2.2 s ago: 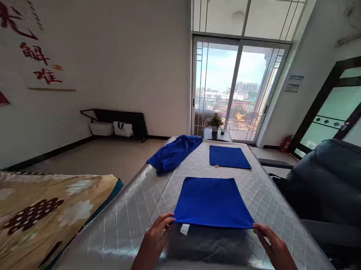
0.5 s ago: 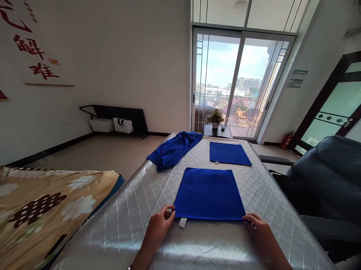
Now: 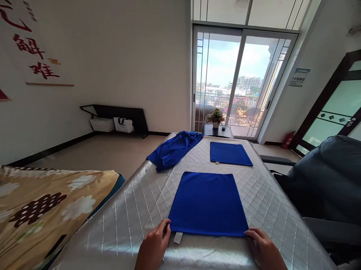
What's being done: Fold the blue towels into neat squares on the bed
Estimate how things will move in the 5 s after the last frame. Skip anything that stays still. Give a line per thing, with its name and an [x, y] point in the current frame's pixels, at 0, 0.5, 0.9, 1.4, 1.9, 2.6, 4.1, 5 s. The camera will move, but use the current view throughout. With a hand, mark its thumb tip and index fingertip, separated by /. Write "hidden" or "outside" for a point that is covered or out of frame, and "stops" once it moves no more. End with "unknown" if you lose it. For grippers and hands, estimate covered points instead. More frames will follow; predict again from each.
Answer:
left hand: [168, 225]/[172, 223] [213, 214]/[216, 210] [219, 222]/[218, 204] [185, 224]/[178, 206] [228, 206]/[224, 192] [188, 200]/[180, 188] [190, 178]/[185, 171] [191, 178]/[186, 170]
right hand: [248, 237]/[242, 235] [232, 215]/[232, 203] [229, 219]/[233, 205] [230, 222]/[234, 209] [228, 197]/[231, 188] [227, 198]/[232, 189] [226, 182]/[229, 175] [225, 182]/[228, 175]

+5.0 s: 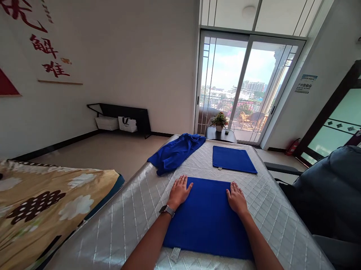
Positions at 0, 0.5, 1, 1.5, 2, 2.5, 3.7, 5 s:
left hand: [192, 184]/[188, 175] [196, 182]/[189, 175] [231, 194]/[227, 185] [192, 185]/[186, 177] [191, 183]/[186, 177] [191, 183]/[190, 178] [237, 195]/[233, 187] [192, 186]/[186, 177]
right hand: [228, 190]/[232, 183] [228, 190]/[232, 183] [229, 191]/[231, 183] [228, 190]/[232, 183] [235, 188]/[237, 182] [230, 191]/[232, 183] stops

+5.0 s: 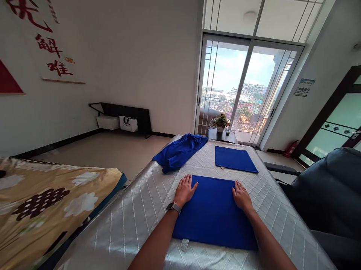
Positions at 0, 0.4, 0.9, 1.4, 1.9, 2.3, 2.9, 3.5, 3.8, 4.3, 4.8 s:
left hand: [197, 183]/[191, 175] [198, 183]/[191, 175] [228, 198]/[224, 188] [211, 197]/[205, 186] [198, 198]/[191, 186] [198, 197]/[191, 186] [243, 220]/[241, 203] [193, 215]/[187, 198] [194, 215]/[186, 199] [225, 222]/[220, 203] [219, 222]/[214, 204]
right hand: [234, 189]/[236, 182] [234, 199]/[238, 190] [235, 199]/[238, 190] unknown

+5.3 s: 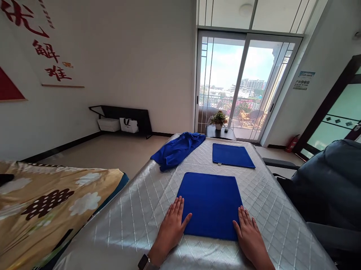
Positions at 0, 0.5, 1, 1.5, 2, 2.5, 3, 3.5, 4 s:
left hand: [191, 215]/[184, 198] [190, 215]/[184, 198] [232, 205]/[229, 191] [194, 187]/[187, 179] [191, 187]/[186, 178] [190, 187]/[185, 178] [229, 191]/[226, 182] [197, 177]/[192, 171] [196, 178]/[190, 171]
right hand: [235, 224]/[237, 210] [230, 198]/[234, 189] [231, 201]/[230, 192] [230, 198]/[234, 189] [230, 187]/[232, 179] stops

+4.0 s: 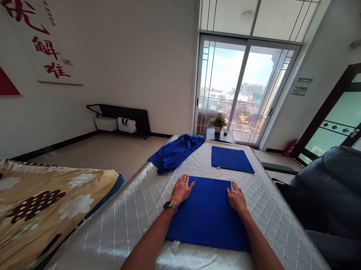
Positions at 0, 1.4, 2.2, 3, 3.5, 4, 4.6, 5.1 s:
left hand: [194, 182]/[189, 175] [231, 192]/[227, 183] [193, 182]/[186, 175] [221, 196]/[218, 185] [200, 198]/[195, 186] [191, 198]/[186, 187] [216, 210]/[212, 195] [211, 218]/[207, 201]
right hand: [228, 189]/[232, 182] [228, 190]/[230, 181] [228, 189]/[231, 182] [229, 200]/[231, 191] [228, 199]/[232, 190] [228, 210]/[232, 199] [230, 217]/[233, 205] [230, 217]/[233, 204]

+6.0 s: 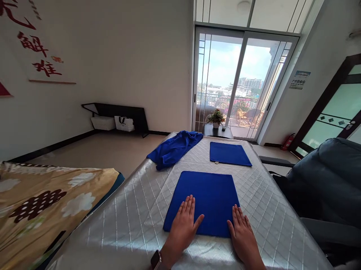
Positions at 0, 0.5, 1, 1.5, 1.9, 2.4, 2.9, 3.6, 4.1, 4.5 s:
left hand: [202, 218]/[196, 198] [210, 224]/[206, 204] [184, 224]/[177, 205] [186, 222]/[178, 205] [229, 207]/[225, 193] [191, 194]/[186, 183] [190, 195]/[184, 183] [211, 191]/[206, 179] [206, 179]/[201, 172] [192, 177]/[186, 170]
right hand: [229, 223]/[232, 208] [229, 222]/[232, 208] [230, 222]/[232, 209] [225, 198]/[229, 188] [227, 201]/[227, 191] [226, 199]/[230, 189] [223, 184]/[227, 176] stops

